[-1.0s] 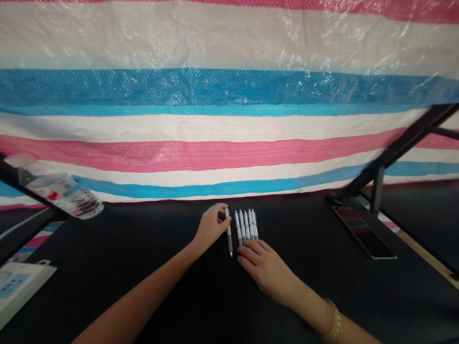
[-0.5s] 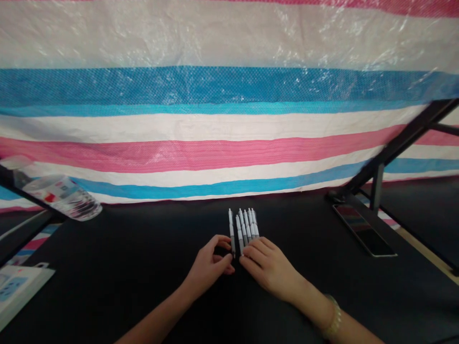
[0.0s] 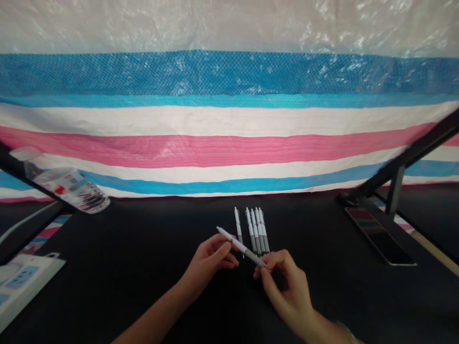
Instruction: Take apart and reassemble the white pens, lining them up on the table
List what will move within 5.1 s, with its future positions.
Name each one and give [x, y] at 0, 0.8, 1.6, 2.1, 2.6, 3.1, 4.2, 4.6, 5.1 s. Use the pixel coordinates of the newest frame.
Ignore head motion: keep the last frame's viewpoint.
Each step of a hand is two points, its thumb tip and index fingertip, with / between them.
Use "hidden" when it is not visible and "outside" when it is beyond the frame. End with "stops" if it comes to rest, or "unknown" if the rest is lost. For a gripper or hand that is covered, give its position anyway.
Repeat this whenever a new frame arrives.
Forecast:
white pen with grey grip: [242, 247] [235, 253] [233, 258] [233, 260] [233, 260] [234, 261] [234, 265] [228, 263] [230, 262]
left hand: [234, 244]/[235, 240] [237, 250]/[236, 247] [235, 246]/[236, 244] [237, 248]/[237, 245] [236, 248]/[236, 246] [236, 249]/[236, 246] [234, 247]/[234, 245] [223, 233]/[222, 234] [226, 238]/[226, 238]
right hand: [264, 268]/[267, 271] [243, 278]/[237, 307] [242, 280]/[234, 289] [240, 286]/[235, 287] [240, 287]/[235, 289] [239, 290]/[233, 289] [239, 298]/[237, 296] [238, 315]/[240, 304] [237, 310]/[240, 302]

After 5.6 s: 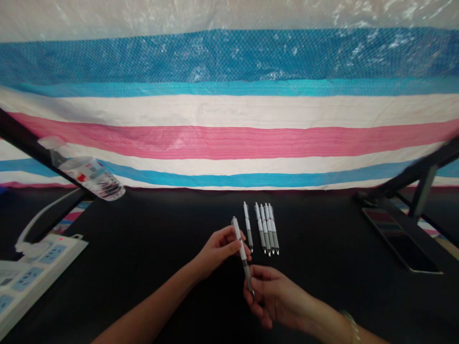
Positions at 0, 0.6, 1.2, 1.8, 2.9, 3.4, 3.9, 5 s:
left hand: [244, 243]/[244, 241] [243, 244]/[244, 243] [243, 243]/[245, 242] [243, 242]/[244, 242] [243, 244]/[244, 243] [240, 239]/[242, 238] [244, 242]/[240, 219] [240, 232]/[233, 215]
right hand: [248, 281]/[248, 283] [251, 278]/[242, 282] [249, 289]/[247, 289] [251, 277]/[244, 292] [253, 271]/[249, 305] [254, 270]/[243, 288] [253, 286]/[238, 283] [257, 300]/[238, 289]

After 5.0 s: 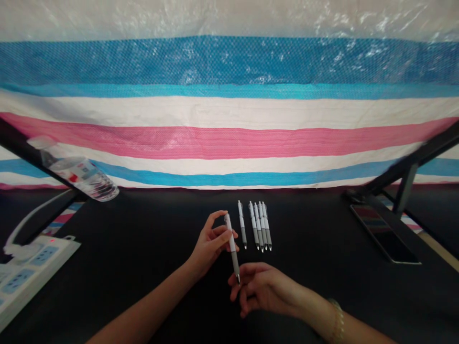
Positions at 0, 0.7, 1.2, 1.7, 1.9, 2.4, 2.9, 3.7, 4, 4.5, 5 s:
white pen with grey grip: [232, 247] [240, 225] stops
white pen with grey grip: [254, 226] [254, 226] [254, 226] [257, 229] [272, 234] [244, 241] [242, 245] [239, 250] [241, 253] stops
left hand: [234, 230]/[228, 213] [237, 226]/[237, 214] [241, 249]/[251, 241] [245, 249]/[251, 244] [246, 251]/[252, 244] [232, 229]/[233, 229] [232, 231]/[237, 236] stops
right hand: [249, 294]/[231, 284] [253, 292]/[242, 291] [255, 256]/[248, 247] [265, 257]/[257, 256] [283, 241]/[288, 242] [266, 250]/[265, 253] [255, 268]/[246, 263] [251, 274]/[253, 280] [250, 280]/[250, 283] stops

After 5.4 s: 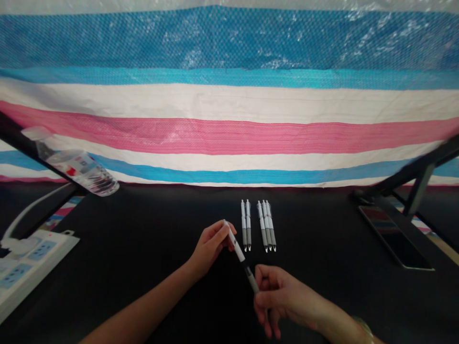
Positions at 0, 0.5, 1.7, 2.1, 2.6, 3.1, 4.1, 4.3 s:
white pen with grey grip: [242, 259] [239, 252] [242, 255] [242, 252] [242, 252] [242, 249] [235, 250] [237, 255]
left hand: [230, 226]/[235, 235] [218, 215]/[222, 221] [238, 241]/[238, 242] [234, 235]/[235, 237] [234, 235]/[235, 236] [234, 234]/[235, 234] [234, 229]/[229, 213] [235, 231]/[231, 219]
right hand: [253, 303]/[257, 289] [259, 305]/[259, 289] [256, 276]/[256, 285] [253, 279]/[256, 281] [257, 265]/[252, 284] [256, 268]/[254, 280] [257, 264]/[243, 278] [257, 265]/[243, 280]

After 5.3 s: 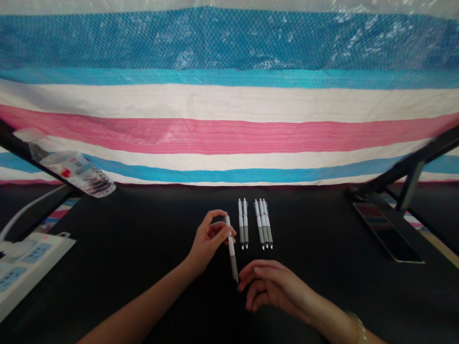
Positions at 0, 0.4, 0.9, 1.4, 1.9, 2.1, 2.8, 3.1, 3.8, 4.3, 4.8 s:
white pen with grey grip: [232, 248] [230, 246] [234, 248] [234, 239] [237, 222] stops
white pen with grey grip: [260, 225] [260, 225] [260, 225] [260, 225] [260, 225] [260, 225] [261, 227] [282, 244] [257, 253] [254, 257] [252, 263]
left hand: [232, 227]/[226, 216] [231, 226]/[225, 213] [231, 227]/[225, 218] [234, 219]/[227, 212] [237, 209]/[233, 201] [238, 233]/[236, 224] [234, 254]/[239, 251] [234, 254]/[237, 242] [240, 263]/[238, 260] [239, 253]/[236, 255] [233, 253]/[229, 266]
right hand: [253, 269]/[241, 279] [252, 269]/[243, 279] [252, 270]/[245, 279] [253, 269]/[246, 277] [255, 272]/[248, 274] [262, 264]/[251, 257] [259, 257]/[259, 261] [292, 244]/[297, 247] [285, 240]/[287, 250] [283, 250]/[277, 256] [269, 266]/[263, 261]

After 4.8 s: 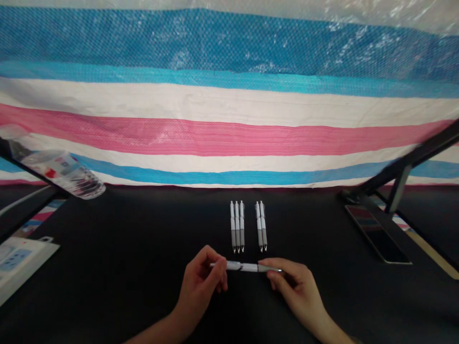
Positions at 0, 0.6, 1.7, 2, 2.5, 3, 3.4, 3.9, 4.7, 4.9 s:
white pen with grey grip: [246, 268] [241, 268] [239, 264] [240, 262] [245, 260] [245, 267] [239, 265] stops
left hand: [228, 257]/[223, 270] [220, 266]/[219, 267] [217, 261]/[217, 263] [217, 260]/[216, 263] [214, 256]/[213, 259] [219, 262]/[219, 264] [216, 258]/[215, 264] [214, 256]/[212, 262] [215, 257]/[216, 257] [216, 253]/[218, 250]
right hand: [264, 270]/[257, 265] [265, 262]/[269, 286] [267, 262]/[271, 281] [266, 261]/[270, 270] [293, 262]/[298, 265] [280, 265]/[283, 269] [265, 267]/[259, 281] [265, 265]/[261, 277] [262, 273]/[272, 300] [260, 273]/[267, 299]

